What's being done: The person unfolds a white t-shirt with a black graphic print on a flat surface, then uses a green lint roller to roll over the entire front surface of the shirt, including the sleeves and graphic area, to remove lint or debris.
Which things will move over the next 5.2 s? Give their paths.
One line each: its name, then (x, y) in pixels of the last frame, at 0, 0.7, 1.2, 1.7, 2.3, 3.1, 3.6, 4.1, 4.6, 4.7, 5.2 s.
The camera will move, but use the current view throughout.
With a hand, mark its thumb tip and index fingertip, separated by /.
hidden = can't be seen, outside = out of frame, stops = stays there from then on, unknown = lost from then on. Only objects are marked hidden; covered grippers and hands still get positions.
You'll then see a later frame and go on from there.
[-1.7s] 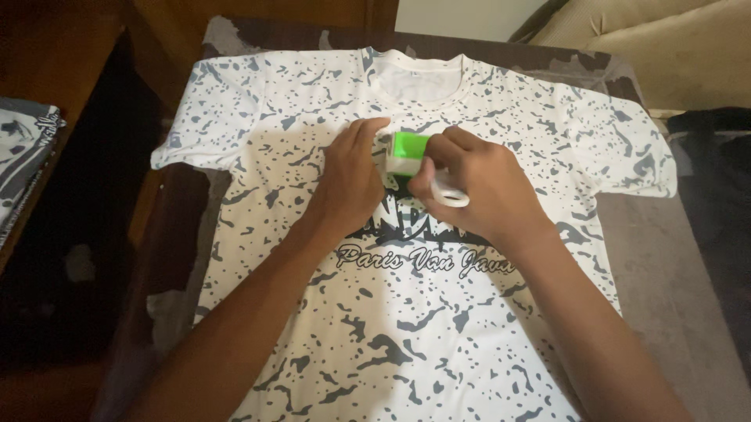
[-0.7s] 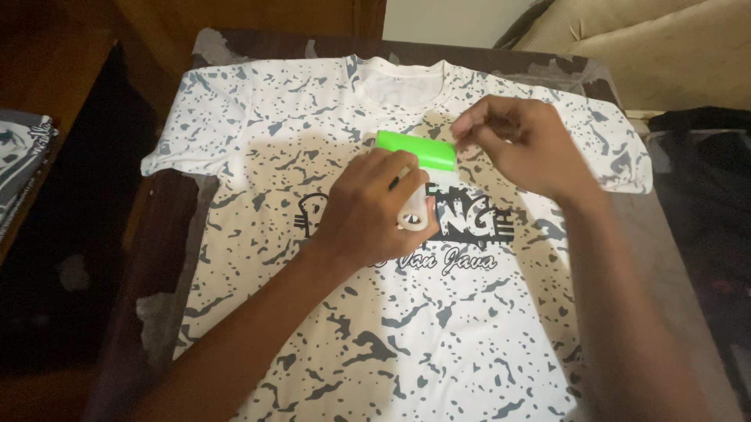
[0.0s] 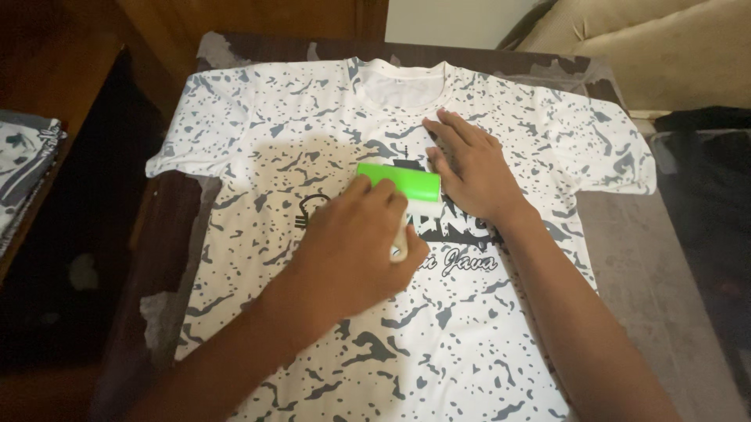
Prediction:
green lint roller with white handle: (399, 190) (391, 223) (378, 189) (379, 162) (376, 159) (372, 157) (370, 194) (362, 233) (359, 242) (361, 256) (360, 315)
left hand: (415, 240)/(392, 228) (414, 267)/(386, 262) (402, 233)/(379, 220) (389, 199)/(369, 176) (374, 192)/(362, 176) (391, 194)/(372, 188) (384, 246)/(368, 221) (376, 300)/(366, 264) (374, 309)/(363, 286) (375, 323)/(363, 301) (372, 391)/(365, 340)
right hand: (430, 154)/(426, 122) (429, 158)/(421, 129) (425, 163)/(411, 130) (425, 165)/(414, 129) (424, 166)/(418, 124) (423, 166)/(416, 127) (416, 167)/(418, 123) (413, 167)/(416, 125) (396, 188)/(402, 134) (400, 199)/(399, 144) (418, 311)/(404, 245)

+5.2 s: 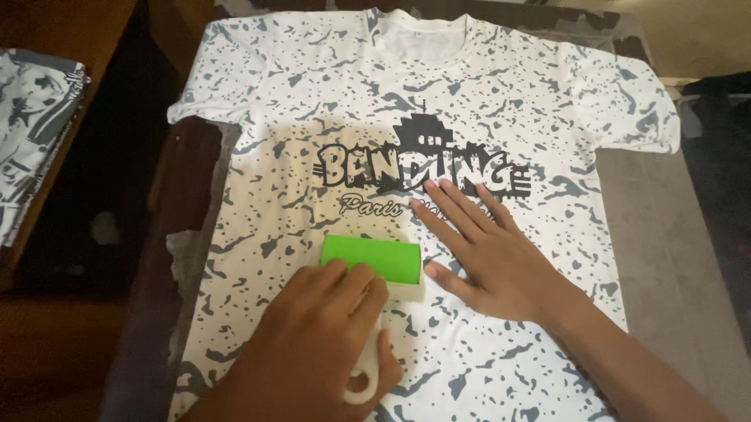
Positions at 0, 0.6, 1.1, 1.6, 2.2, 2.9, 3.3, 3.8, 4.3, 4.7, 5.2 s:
green lint roller with white handle: (371, 265) (363, 280) (357, 333) (356, 388) outside (395, 360) (416, 339) (442, 275) (453, 266) (470, 269) (493, 272)
left hand: (382, 336)/(375, 290) (351, 390)/(357, 315) (359, 418)/(355, 369) outside outside (383, 400)/(390, 385) (407, 392)/(415, 363) (445, 334)/(451, 304) (437, 326)/(431, 290) (410, 295)/(412, 272) (394, 271)/(408, 234)
right hand: (428, 266)/(416, 200) (424, 269)/(413, 203) (419, 280)/(410, 214) (413, 308)/(394, 247) (446, 265)/(423, 217) (451, 263)/(434, 214) (450, 262)/(435, 217) (492, 252)/(457, 217) (451, 294)/(444, 255) (455, 310)/(454, 281) (453, 415)/(460, 413)

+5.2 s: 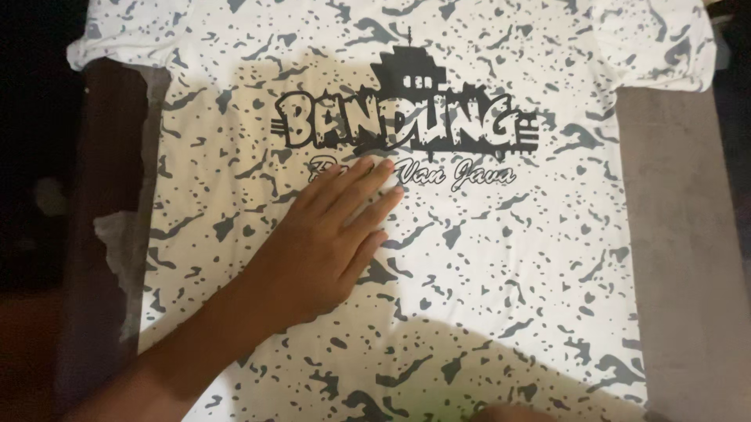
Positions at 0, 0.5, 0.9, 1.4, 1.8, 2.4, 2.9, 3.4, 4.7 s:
green lint roller with white handle: (497, 232) (520, 234) (500, 271) (477, 314) (447, 386) (379, 296) (365, 215) (310, 101) outside
left hand: (382, 235)/(398, 191) (381, 237)/(399, 189) (381, 237)/(397, 188) (383, 236)/(397, 185) (382, 235)/(398, 187) (322, 181)/(297, 114) (285, 124)/(268, 83) (243, 89)/(221, 38) outside
right hand: (450, 389)/(457, 383) (517, 290)/(522, 275) (454, 399)/(449, 381) (487, 298)/(488, 301) (451, 377)/(444, 349) (412, 384)/(390, 349) (384, 272)/(351, 246) (326, 139)/(317, 114) outside

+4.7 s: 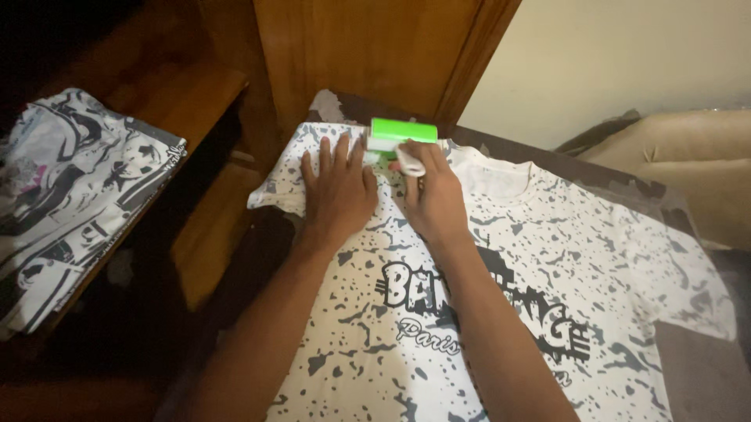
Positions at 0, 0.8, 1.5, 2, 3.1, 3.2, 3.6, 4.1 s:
right hand: (404, 166)/(405, 149) (418, 166)/(410, 150) (423, 161)/(412, 146) (425, 155)/(416, 144) (420, 161)/(410, 143) (419, 167)/(408, 141) (418, 171)/(406, 144) (419, 174)/(402, 147)

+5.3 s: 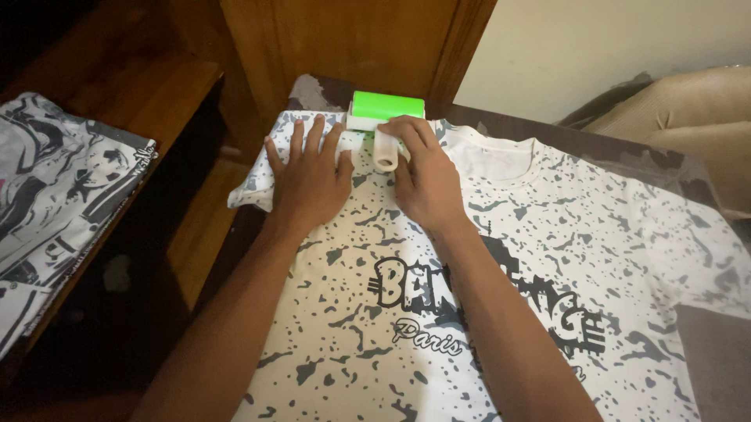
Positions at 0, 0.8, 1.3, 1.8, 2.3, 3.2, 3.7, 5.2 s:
green lint roller with white handle: (387, 115) (380, 132) (385, 128) (385, 119) (385, 118) (382, 125) (381, 134) (387, 139)
left hand: (346, 157)/(335, 126) (341, 157)/(333, 127) (341, 157)/(334, 127) (343, 154)/(335, 125) (342, 156)/(334, 124) (343, 153)/(333, 124) (334, 155)/(334, 126) (370, 154)/(366, 104)
right hand: (403, 160)/(384, 132) (392, 148)/(384, 132) stops

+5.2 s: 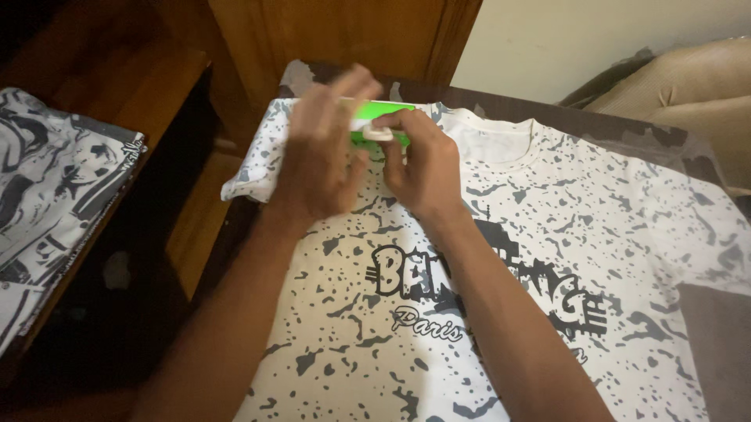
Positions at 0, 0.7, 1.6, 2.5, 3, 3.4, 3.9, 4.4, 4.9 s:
green lint roller with white handle: (380, 124) (379, 136) (379, 148) (382, 155) (383, 151) (378, 175) (372, 210) (357, 232) (345, 265)
left hand: (363, 140)/(357, 88) (359, 118)/(368, 130) (365, 109)/(362, 141) (367, 112)/(365, 129) (365, 118)/(362, 138) (350, 139)/(356, 153) (342, 192)/(346, 201) (320, 231)/(335, 229) (285, 266)/(318, 260)
right hand: (388, 137)/(383, 121) (443, 131)/(438, 123) (429, 137)/(424, 128) (424, 139)/(422, 127) (414, 144)/(408, 134) (415, 148)/(412, 134) (404, 160)/(406, 126) (404, 169)/(408, 133) (392, 190)/(386, 168)

